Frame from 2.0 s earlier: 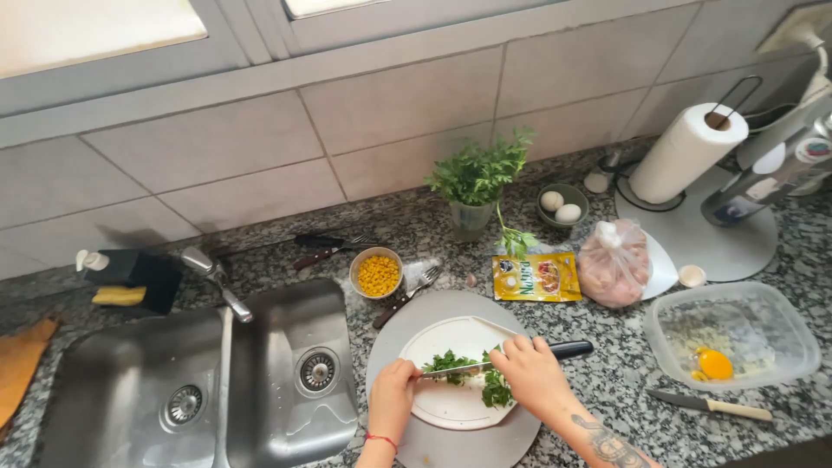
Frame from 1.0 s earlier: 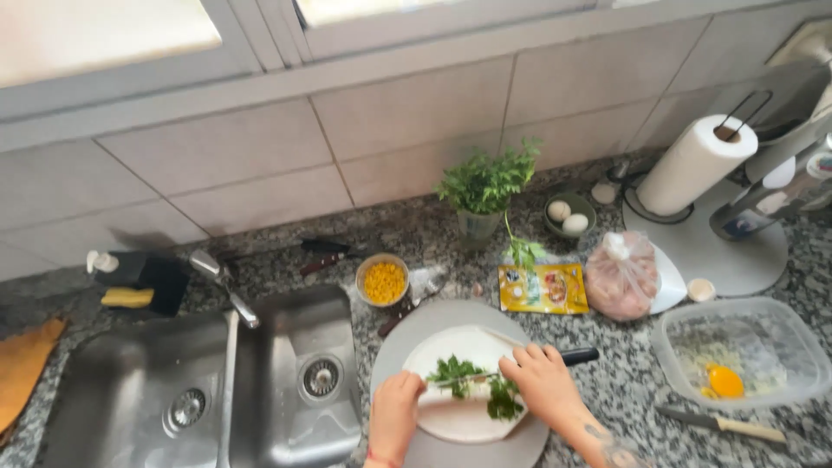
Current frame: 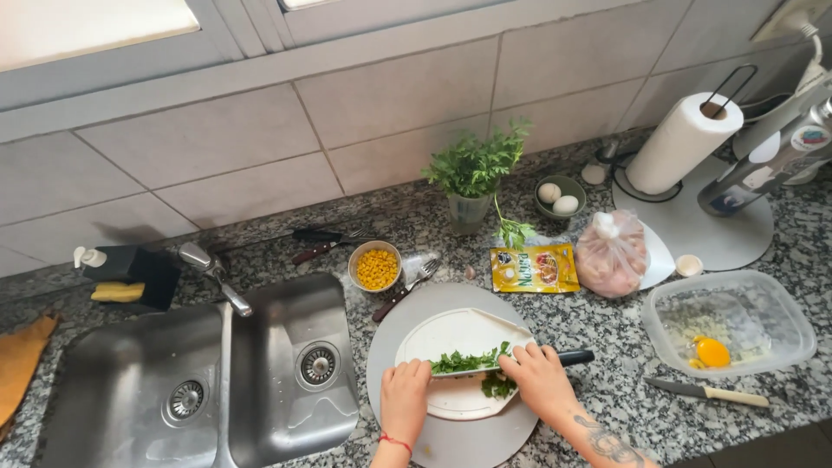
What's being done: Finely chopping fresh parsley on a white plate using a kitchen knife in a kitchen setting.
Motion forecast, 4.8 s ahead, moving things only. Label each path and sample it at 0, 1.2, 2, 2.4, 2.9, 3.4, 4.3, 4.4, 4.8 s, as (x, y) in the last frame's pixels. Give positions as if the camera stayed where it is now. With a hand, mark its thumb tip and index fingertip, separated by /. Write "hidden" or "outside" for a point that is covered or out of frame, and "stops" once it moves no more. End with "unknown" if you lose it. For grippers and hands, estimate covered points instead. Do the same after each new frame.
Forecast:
black-handled kitchen knife: (503, 368) (505, 354) (519, 340) (526, 342) (509, 371) (515, 365) (503, 356) (507, 356) (499, 352)
pile of chopped parsley: (474, 368) (474, 368) (496, 369) (493, 367) (477, 370) stops
left hand: (420, 379)/(426, 385) (423, 372)/(421, 378) (478, 384)/(483, 364) (482, 384)/(488, 370) (441, 397)/(442, 398) (432, 376)/(431, 379) (429, 372)/(431, 374) (428, 370)/(427, 375) (427, 366)/(426, 367)
right hand: (529, 369)/(509, 367) (529, 355)/(509, 357) (537, 348)/(526, 346) (532, 344)/(535, 346) (541, 371)/(516, 374) (522, 363)/(514, 370) (519, 354)/(508, 358) (529, 358)/(509, 362) (520, 352)/(505, 358)

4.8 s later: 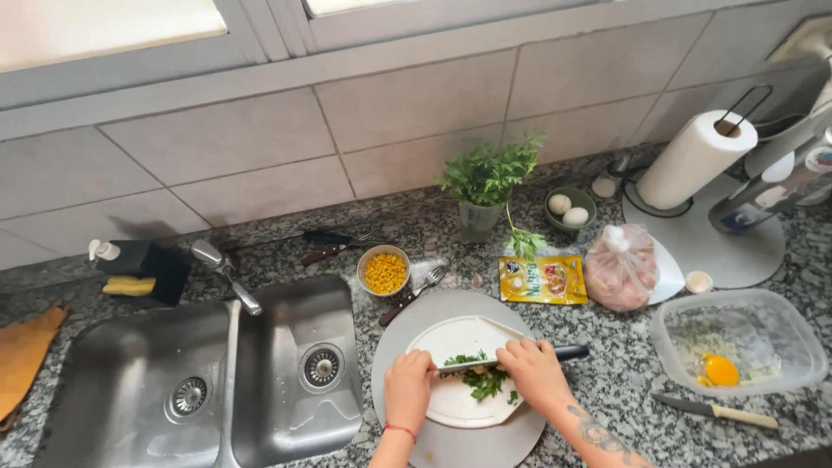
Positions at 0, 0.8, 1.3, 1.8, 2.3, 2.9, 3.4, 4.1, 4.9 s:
black-handled kitchen knife: (503, 361) (504, 363) (516, 382) (515, 371) (510, 364) (506, 361) (513, 368) (508, 366) (503, 360)
left hand: (430, 374)/(429, 374) (432, 373)/(428, 375) (434, 388)/(433, 392) (438, 386)/(436, 389) (438, 381)/(430, 385) (432, 379)/(425, 381) (434, 395)/(436, 399) (436, 382)/(433, 385) (431, 375)/(426, 380)
right hand: (523, 362)/(509, 367) (524, 362)/(505, 364) (530, 384)/(518, 388) (535, 370)/(519, 377) (531, 366)/(509, 369) (525, 362)/(504, 365) (519, 371)/(517, 373) (515, 366)/(511, 370) (506, 360)/(505, 365)

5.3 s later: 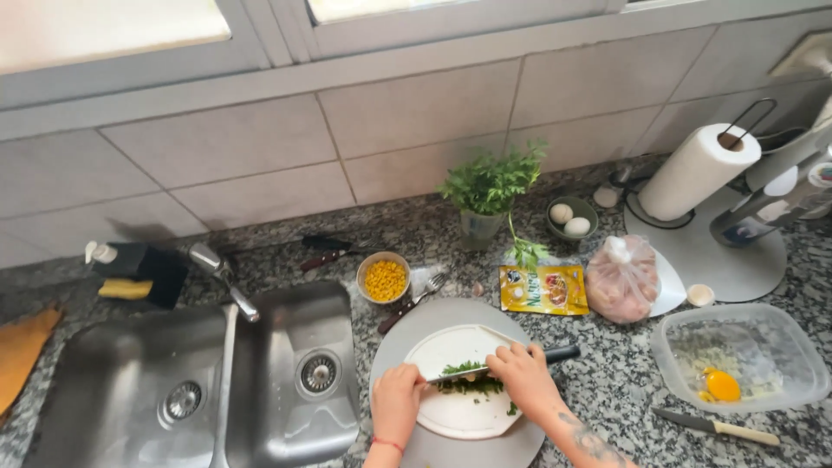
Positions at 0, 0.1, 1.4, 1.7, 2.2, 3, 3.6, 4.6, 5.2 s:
black-handled kitchen knife: (498, 368) (495, 365) (512, 386) (511, 377) (512, 386) (504, 375) (501, 367) (511, 406) (544, 394)
pile of chopped parsley: (471, 380) (471, 380) (471, 380) (471, 380) (471, 380) (471, 380) (471, 380) (471, 380) (485, 387)
left hand: (421, 384)/(417, 388) (423, 381)/(417, 386) (437, 403)/(435, 410) (433, 402)/(432, 408) (428, 388)/(427, 393) (426, 385)/(420, 387) (421, 381)/(419, 385) (507, 439)/(517, 387) (471, 424)/(475, 371)
right hand: (514, 363)/(499, 371) (503, 366)/(497, 371) (539, 388)/(517, 392) (527, 381)/(512, 385) (526, 390)/(512, 396) (515, 374)/(502, 380) (518, 367)/(498, 373) (528, 417)/(534, 400) (580, 422)/(599, 445)

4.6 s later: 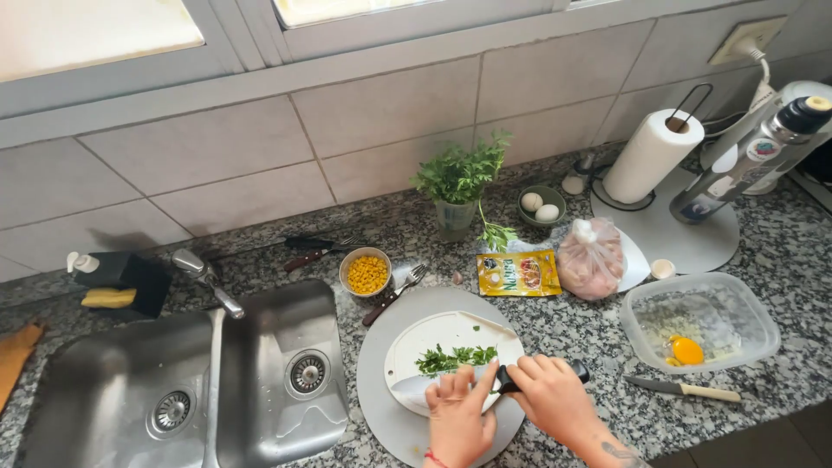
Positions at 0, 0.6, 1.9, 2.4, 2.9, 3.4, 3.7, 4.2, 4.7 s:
black-handled kitchen knife: (491, 383) (520, 369) (522, 372) (490, 367) (484, 349) (483, 348) (483, 346) (476, 339) (491, 365)
left hand: (488, 415)/(495, 365) (455, 405)/(456, 354) (445, 371)/(442, 355) (417, 376)/(421, 381) (417, 371)/(416, 377) (417, 370)/(413, 375) (416, 370)/(414, 374) (408, 355)/(408, 362) (423, 380)/(422, 386)
right hand: (508, 393)/(513, 377) (555, 393)/(573, 412) (561, 385)/(527, 384) (511, 368)/(492, 368) (507, 350)/(488, 353) (505, 348)/(486, 351) (501, 341)/(483, 347) (498, 342)/(475, 341) (512, 368)/(493, 366)

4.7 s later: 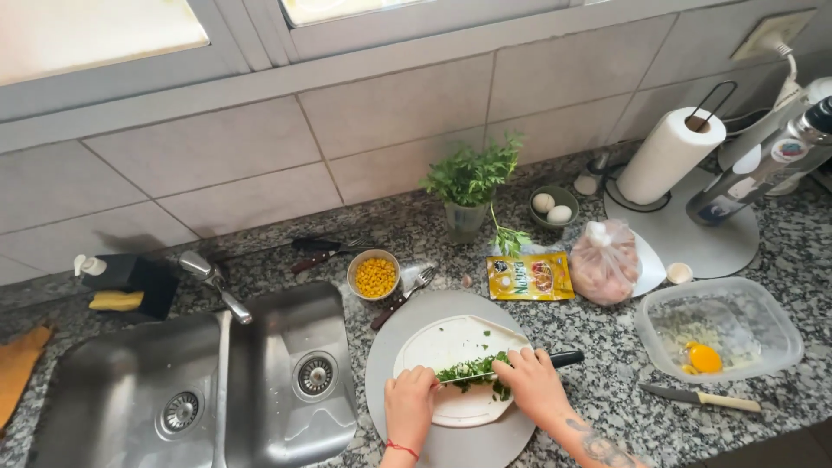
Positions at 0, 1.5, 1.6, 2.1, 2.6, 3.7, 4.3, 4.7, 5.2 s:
black-handled kitchen knife: (502, 372) (492, 349) (491, 348) (502, 368) (507, 363) (496, 361) (495, 352) (492, 348) (488, 344)
left hand: (433, 386)/(432, 392) (425, 375)/(419, 380) (427, 374)/(421, 377) (435, 389)/(429, 396) (438, 386)/(434, 390) (434, 378)/(425, 384) (432, 375)/(423, 381) (431, 374)/(423, 379) (420, 366)/(416, 366)
right hand: (524, 374)/(504, 372) (516, 353)/(490, 354) (508, 349)/(491, 354) (523, 367)/(504, 369) (524, 364)/(504, 366) (517, 365)/(498, 361) (521, 352)/(496, 356) (517, 351)/(494, 352) (508, 343)/(490, 348)

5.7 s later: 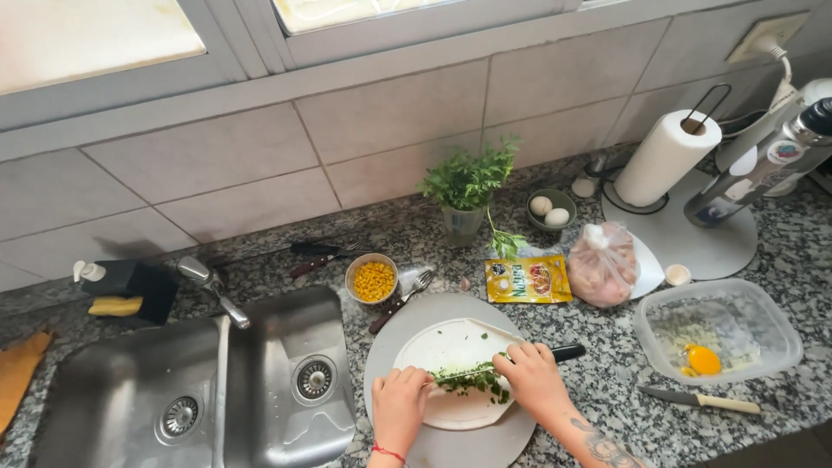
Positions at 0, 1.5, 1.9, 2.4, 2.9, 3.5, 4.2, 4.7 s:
black-handled kitchen knife: (502, 368) (495, 356) (498, 353) (508, 371) (499, 365) (499, 358) (495, 358) (486, 349)
left hand: (433, 386)/(427, 388) (430, 376)/(424, 383) (428, 380)/(424, 384) (452, 401)/(447, 405) (439, 383)/(435, 392) (434, 382)/(429, 389) (432, 382)/(426, 388) (423, 381)/(416, 389)
right hand: (527, 371)/(506, 369) (520, 356)/(498, 359) (522, 355)/(495, 356) (527, 368)/(515, 373) (511, 360)/(507, 365) (507, 357)/(501, 360) (514, 353)/(499, 359) (505, 345)/(486, 352)

